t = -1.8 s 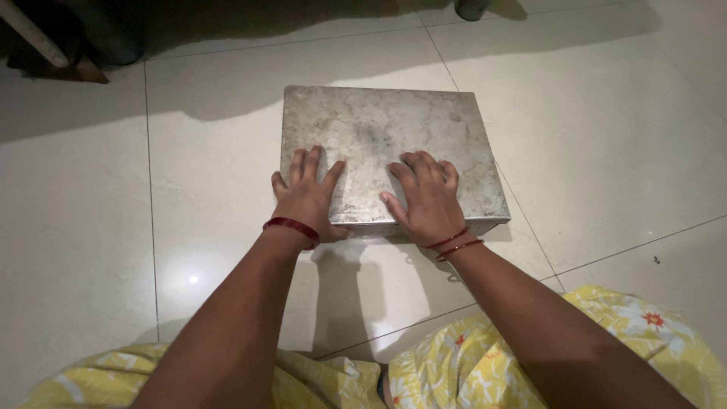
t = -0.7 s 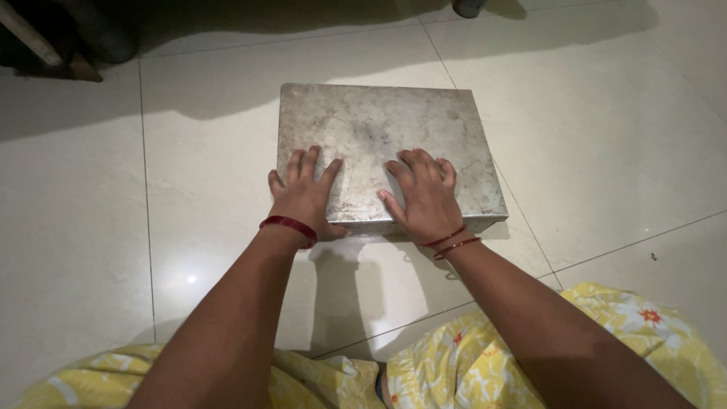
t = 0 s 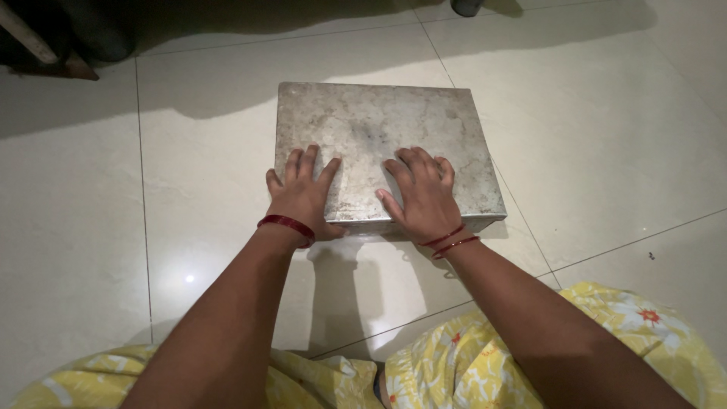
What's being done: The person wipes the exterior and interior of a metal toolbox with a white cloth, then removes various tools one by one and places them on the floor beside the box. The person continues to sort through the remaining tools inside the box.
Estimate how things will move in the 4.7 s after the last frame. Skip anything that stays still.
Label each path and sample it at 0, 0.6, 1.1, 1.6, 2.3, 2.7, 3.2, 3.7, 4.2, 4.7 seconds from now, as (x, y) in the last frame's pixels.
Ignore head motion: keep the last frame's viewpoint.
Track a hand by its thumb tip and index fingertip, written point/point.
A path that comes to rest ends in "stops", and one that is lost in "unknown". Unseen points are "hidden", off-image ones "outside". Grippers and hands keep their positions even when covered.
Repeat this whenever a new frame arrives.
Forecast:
metal toolbox with hinged lid: (384, 157) (384, 157) (384, 157) (384, 157) (384, 157) (384, 157) (384, 157) (384, 157) (384, 157) (364, 153)
white cloth: hidden hidden hidden hidden outside outside outside (595, 143) (389, 239) (371, 280)
left hand: (340, 241)/(335, 160) (344, 236)/(339, 156) (348, 174)/(331, 141) (435, 124)/(417, 99) outside outside outside/(726, 212) (598, 155)/(571, 109) (321, 199)/(333, 181) (351, 224)/(303, 176)
right hand: (382, 193)/(389, 162) (386, 188)/(391, 155) (403, 157)/(421, 120) (564, 114)/(578, 107) outside outside/(687, 344) outside (599, 119)/(596, 112) (384, 237)/(367, 219) (435, 196)/(480, 165)

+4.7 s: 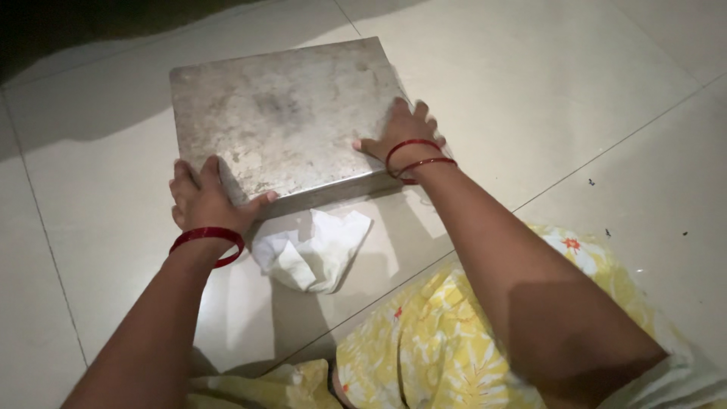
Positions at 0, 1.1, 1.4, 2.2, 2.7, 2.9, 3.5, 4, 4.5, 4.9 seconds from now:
metal toolbox with hinged lid: (291, 125) (277, 115) (277, 115) (277, 115) (277, 115) (277, 115) (266, 122) (273, 120) (264, 117) (259, 121)
white cloth: (311, 250) (248, 209) (194, 140) (325, 85) (220, 97) (320, 82) (342, 101) (275, 114) (370, 66) (337, 144)
left hand: (276, 197)/(212, 156) (172, 164)/(148, 141) (167, 162)/(171, 150) (146, 157)/(140, 139) (150, 158)/(128, 130) (155, 161)/(137, 131) (154, 166)/(146, 129) (150, 150)/(148, 127) (153, 149)/(148, 122) (156, 141)/(140, 128)
right hand: (359, 151)/(399, 110) (269, 173)/(260, 170) (249, 87)/(240, 37) (261, 96)/(306, 53) (178, 106)/(195, 56) (278, 78)/(306, 40) (342, 21)/outside (197, 140)/(221, 90) (304, 66)/(328, 29) (276, 185)/(286, 128)

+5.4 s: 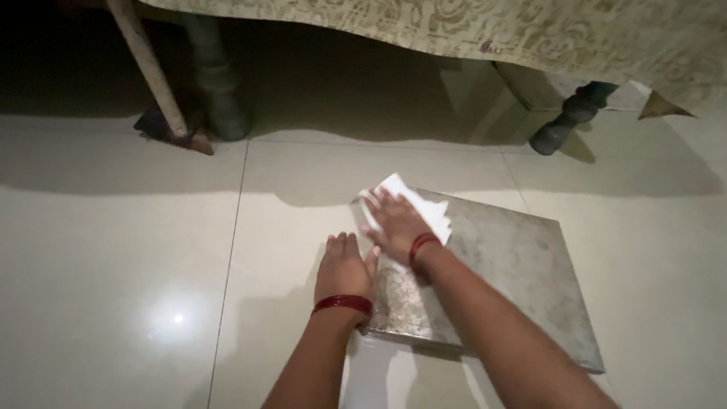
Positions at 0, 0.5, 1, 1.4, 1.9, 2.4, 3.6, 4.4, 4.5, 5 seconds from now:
metal toolbox with hinged lid: (471, 275) (454, 269) (468, 270) stops
white cloth: (409, 216) (542, 254) (438, 260) (450, 260) (512, 319) (418, 227) (515, 345) (337, 279) (349, 312) (373, 185)
left hand: (375, 250)/(350, 237) (386, 254)/(360, 233) (374, 258)/(357, 235) (361, 262)/(346, 237) (356, 261)/(344, 241) (357, 260)/(344, 243) (369, 256)/(363, 259) (269, 224)/(279, 226) (269, 223)/(280, 224) (342, 216)/(346, 219)
right hand: (361, 228)/(363, 194) (490, 236)/(518, 216) (384, 261)/(407, 228) (407, 266)/(424, 230) (454, 305)/(483, 271) (382, 237)/(379, 212) (498, 319)/(535, 359) (312, 320)/(324, 303) (313, 336)/(347, 327) (366, 187)/(373, 180)

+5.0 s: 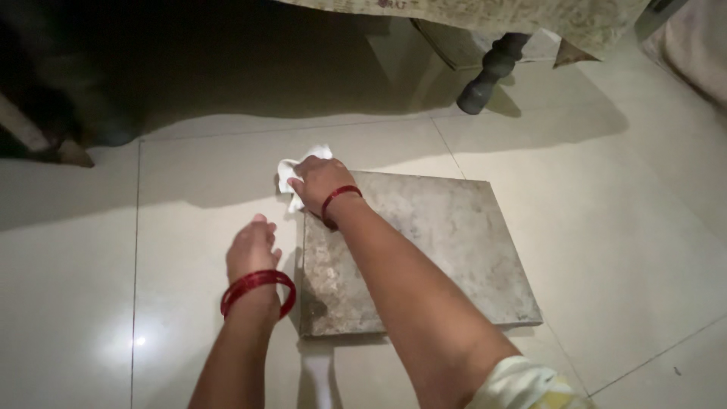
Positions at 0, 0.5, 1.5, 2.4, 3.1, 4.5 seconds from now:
metal toolbox with hinged lid: (415, 252) (415, 252) (415, 252) (415, 252) (407, 249) (442, 271)
white cloth: (300, 174) (412, 176) (540, 232) (464, 249) (406, 372) (406, 372)
left hand: (260, 218)/(268, 219) (264, 225)/(261, 225) (332, 224)/(319, 217) (322, 227)/(312, 222) (320, 278)/(302, 271) (294, 181)/(309, 179)
right hand: (289, 179)/(297, 169) (414, 162)/(423, 175) (587, 212)/(541, 196) (427, 276)/(437, 238) (485, 301)/(521, 242) (563, 216)/(588, 185)

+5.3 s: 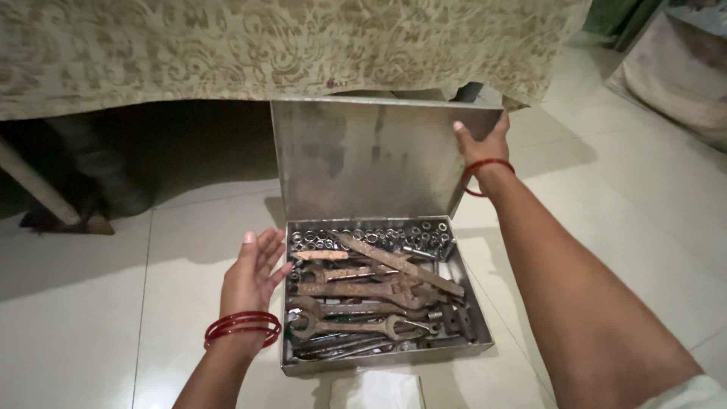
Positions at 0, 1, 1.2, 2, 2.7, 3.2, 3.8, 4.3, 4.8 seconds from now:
white cloth: (377, 392) (377, 392) (377, 392) (377, 392) outside (404, 172) (304, 110) (322, 157) (444, 159)
left hand: (247, 236)/(271, 234) (238, 235)/(258, 232) (237, 235)/(258, 231) (289, 283)/(275, 269) (308, 325)/(294, 288) (259, 265)/(252, 248) (258, 262)/(249, 243) (261, 270)/(252, 250) (260, 268)/(254, 250)
right hand: (455, 127)/(505, 107) (415, 183)/(427, 142) (411, 183)/(424, 142) (389, 311)/(382, 291) (352, 393)/(344, 392) (427, 149)/(435, 138) (293, 112)/(297, 93) (326, 150)/(328, 155) (447, 159)/(443, 166)

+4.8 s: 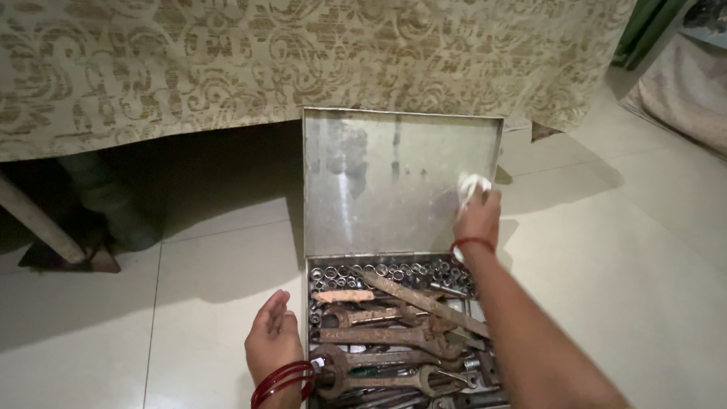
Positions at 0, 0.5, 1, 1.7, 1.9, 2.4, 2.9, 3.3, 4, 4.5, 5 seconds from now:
white cloth: (471, 193) (338, 229) (428, 165) (373, 249) (385, 244) (394, 252) (424, 342) outside outside stops
long flat rusty file: (426, 302) (426, 302) (426, 302) (426, 302) (426, 302) (426, 302) (426, 302) (426, 302) (426, 302) (412, 329) (432, 346)
left hand: (287, 314)/(280, 294) (288, 314)/(281, 292) (288, 316)/(280, 295) (288, 311)/(279, 291) (290, 308)/(281, 289) (295, 311)/(287, 289) (332, 354)/(321, 319) (337, 359)/(332, 323) (344, 348)/(328, 311) (334, 352)/(319, 316) (338, 350)/(323, 316)
right hand: (475, 194)/(470, 200) (338, 226)/(339, 225) (419, 160)/(437, 152) (391, 253)/(386, 247) (423, 228)/(421, 230) (430, 214)/(421, 213) (475, 288)/(469, 267) (421, 384)/(412, 349) (400, 364)/(395, 324) (408, 340)/(420, 285) (415, 361)/(421, 303)

